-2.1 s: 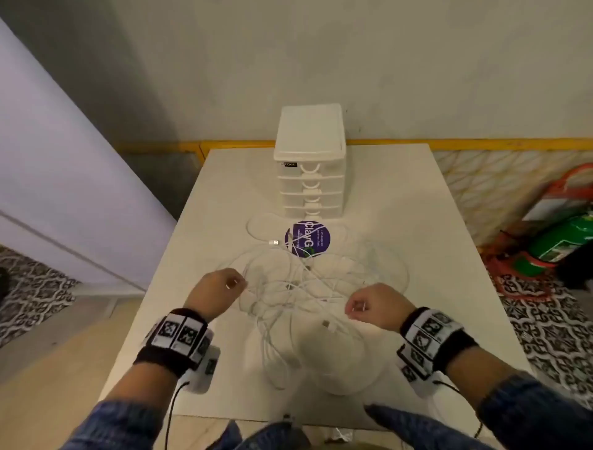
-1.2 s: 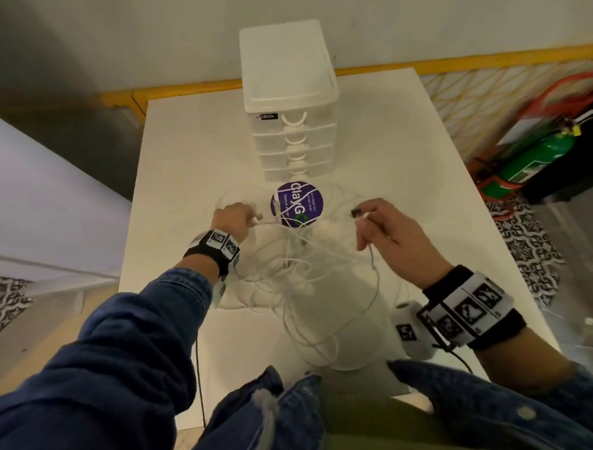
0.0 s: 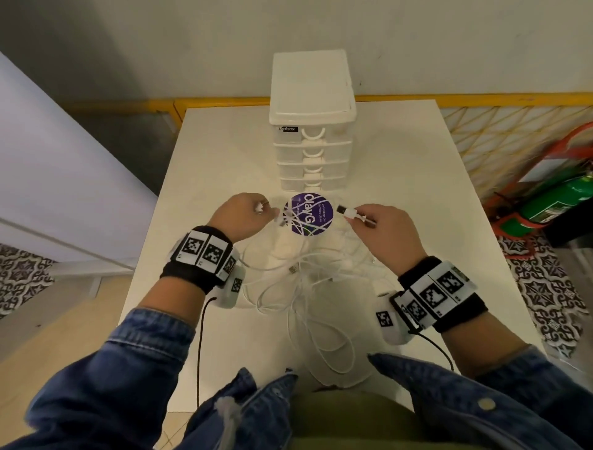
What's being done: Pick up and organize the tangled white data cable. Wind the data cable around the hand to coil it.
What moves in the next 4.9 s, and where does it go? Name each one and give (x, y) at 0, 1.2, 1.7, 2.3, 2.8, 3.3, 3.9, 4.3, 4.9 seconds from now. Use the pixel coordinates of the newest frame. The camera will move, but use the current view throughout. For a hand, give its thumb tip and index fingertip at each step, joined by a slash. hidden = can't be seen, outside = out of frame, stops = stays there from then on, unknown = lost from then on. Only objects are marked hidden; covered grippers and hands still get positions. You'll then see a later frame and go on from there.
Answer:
white data cable bundle: (310, 278) (307, 270) (309, 272) (320, 260) (333, 267) (347, 275) (326, 271) (333, 266) (326, 248)
left hand: (274, 206)/(264, 216) (257, 185)/(259, 204) (283, 197)/(276, 206) (286, 152)/(301, 172) (336, 176)/(336, 178) (348, 170)/(358, 184) (269, 188)/(255, 194) (323, 185)/(323, 226) (243, 73)/(271, 102)
right hand: (351, 215)/(349, 220) (311, 252)/(310, 243) (320, 228)/(322, 223) (325, 181)/(314, 179) (334, 198)/(333, 198) (329, 237)/(327, 222) (352, 196)/(339, 205) (343, 169)/(334, 176) (321, 217)/(326, 231)

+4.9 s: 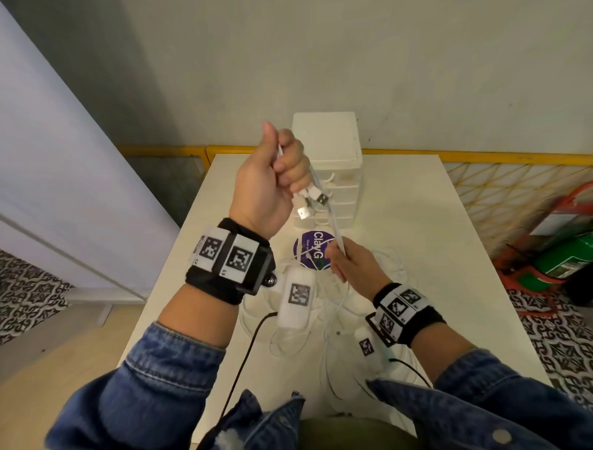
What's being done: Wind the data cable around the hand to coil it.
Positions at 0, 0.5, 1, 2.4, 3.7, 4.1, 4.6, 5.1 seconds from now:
white data cable bundle: (329, 274) (314, 275) (337, 275) (329, 240) (342, 252) (322, 228) (299, 244) (322, 240)
left hand: (268, 126)/(288, 147) (270, 158)/(284, 165) (331, 205)/(322, 233) (266, 115)/(289, 131) (341, 189)/(333, 223) (249, 120)/(269, 136) (305, 179)/(299, 210) (307, 186)/(293, 207)
right hand: (327, 248)/(331, 261) (301, 271)/(291, 265) (335, 224)/(339, 232) (321, 235)/(322, 248) (347, 212)/(335, 211) (324, 246)/(330, 259) (306, 247)/(316, 258) (345, 252)/(353, 252)

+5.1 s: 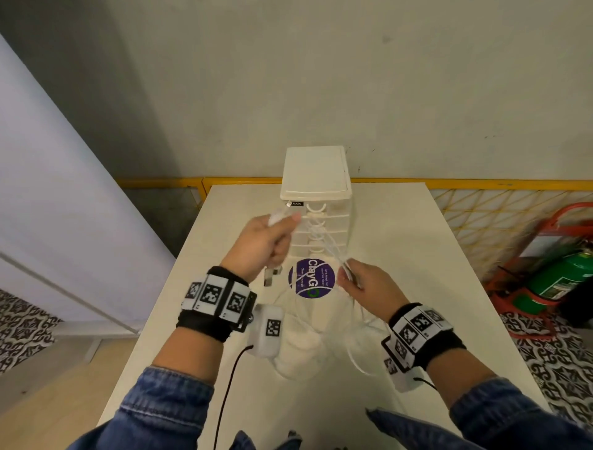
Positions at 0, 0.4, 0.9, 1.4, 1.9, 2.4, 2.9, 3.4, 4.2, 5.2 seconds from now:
white data cable bundle: (315, 269) (309, 282) (316, 272) (302, 255) (273, 244) (306, 274) (260, 241) (292, 252) (269, 226) (258, 223)
left hand: (299, 219)/(286, 239) (303, 230)/(288, 249) (328, 257)/(316, 284) (259, 180)/(288, 200) (290, 208)/(294, 229) (320, 285)/(308, 283) (250, 214)/(247, 230) (297, 226)/(289, 243) (235, 162)/(251, 187) (259, 181)/(260, 203)
right hand: (338, 280)/(345, 280) (332, 271)/(358, 216) (337, 227)/(326, 222) (316, 268)/(305, 269) (296, 274)/(283, 262) (318, 279)/(322, 271) (357, 293)/(351, 279) (321, 243)/(314, 247) (307, 289)/(296, 284) (351, 288)/(356, 295)

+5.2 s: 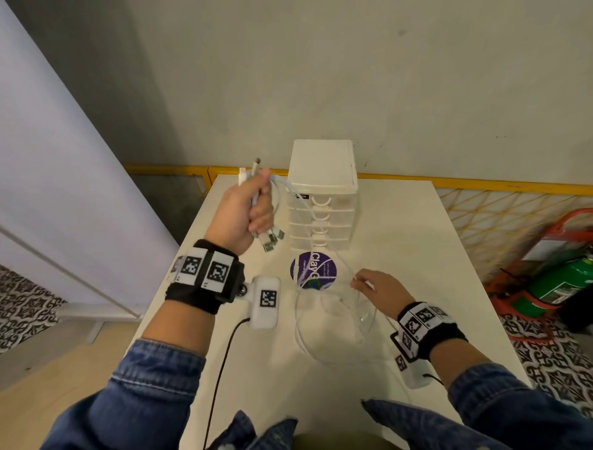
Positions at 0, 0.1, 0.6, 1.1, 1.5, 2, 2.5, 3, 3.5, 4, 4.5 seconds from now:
white data cable bundle: (264, 213) (264, 214) (295, 227) (304, 254) (283, 210) (281, 239) (312, 245) (292, 228) (309, 203) (239, 181) (318, 256)
left hand: (267, 171)/(267, 194) (268, 172)/(266, 193) (301, 196)/(292, 217) (324, 226)/(311, 254) (246, 152)/(276, 174) (306, 236)/(299, 249) (332, 240)/(309, 258) (302, 207)/(296, 233) (287, 146)/(310, 179) (268, 168)/(266, 188) (341, 258)/(312, 276)
right hand: (352, 282)/(357, 290) (360, 282)/(358, 278) (324, 236)/(315, 235) (337, 213)/(325, 202) (314, 272)/(306, 269) (303, 261)/(293, 258) (333, 241)/(336, 247) (364, 216)/(360, 228) (321, 267)/(324, 272) (331, 265)/(332, 281) (345, 233)/(349, 236)

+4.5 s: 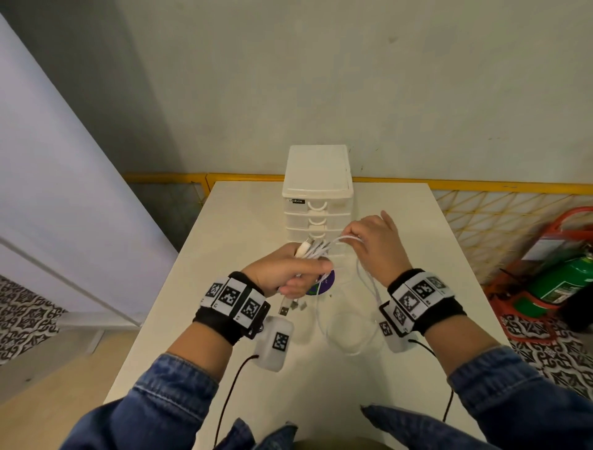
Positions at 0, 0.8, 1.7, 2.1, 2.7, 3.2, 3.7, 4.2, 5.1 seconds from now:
white data cable bundle: (313, 260) (320, 255) (296, 218) (242, 193) (281, 236) (302, 241) (257, 196) (288, 243) (245, 220)
left hand: (335, 261)/(307, 280) (340, 237)/(328, 256) (286, 177)/(294, 200) (211, 152)/(234, 171) (307, 230)/(297, 259) (319, 211)/(315, 230) (237, 155)/(252, 170) (318, 235)/(297, 269) (277, 222)/(273, 226)
right hand: (340, 237)/(345, 240) (330, 229)/(321, 229) (320, 253)/(320, 256) (302, 281)/(294, 268) (317, 243)/(318, 246) (333, 241)/(323, 242) (321, 267)/(324, 279) (308, 253)/(302, 258) (348, 287)/(371, 268)

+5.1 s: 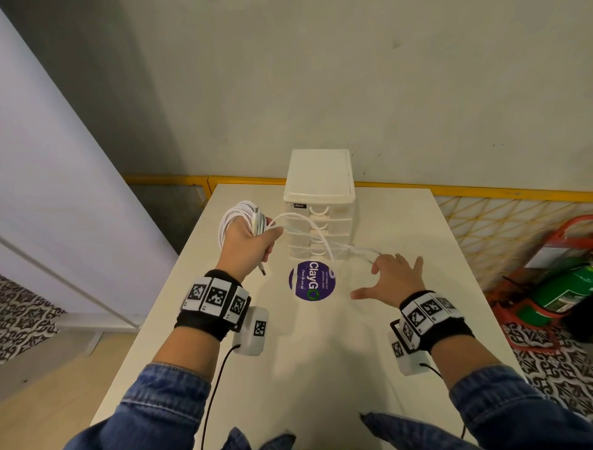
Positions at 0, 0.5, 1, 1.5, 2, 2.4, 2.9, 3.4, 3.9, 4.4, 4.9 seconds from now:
white data cable bundle: (246, 225) (227, 235) (272, 237) (322, 265) (292, 207) (238, 201) (305, 261) (302, 219) (236, 203) (289, 252) (311, 277)
left hand: (278, 227)/(274, 231) (257, 228)/(253, 246) (304, 238)/(287, 253) (340, 288)/(317, 293) (287, 166)/(286, 181) (271, 190)/(272, 205) (330, 249)/(320, 275) (304, 187)/(305, 204) (247, 172)/(253, 189) (318, 238)/(297, 270) (324, 293)/(311, 293)
right hand: (349, 294)/(372, 274) (392, 263)/(388, 263) (312, 255)/(315, 229) (371, 212)/(365, 208) (322, 269)/(305, 258) (308, 273)/(294, 278) (321, 244)/(328, 237) (341, 260)/(340, 277) (300, 301)/(287, 284) (308, 260)/(298, 261) (316, 265)/(306, 243)

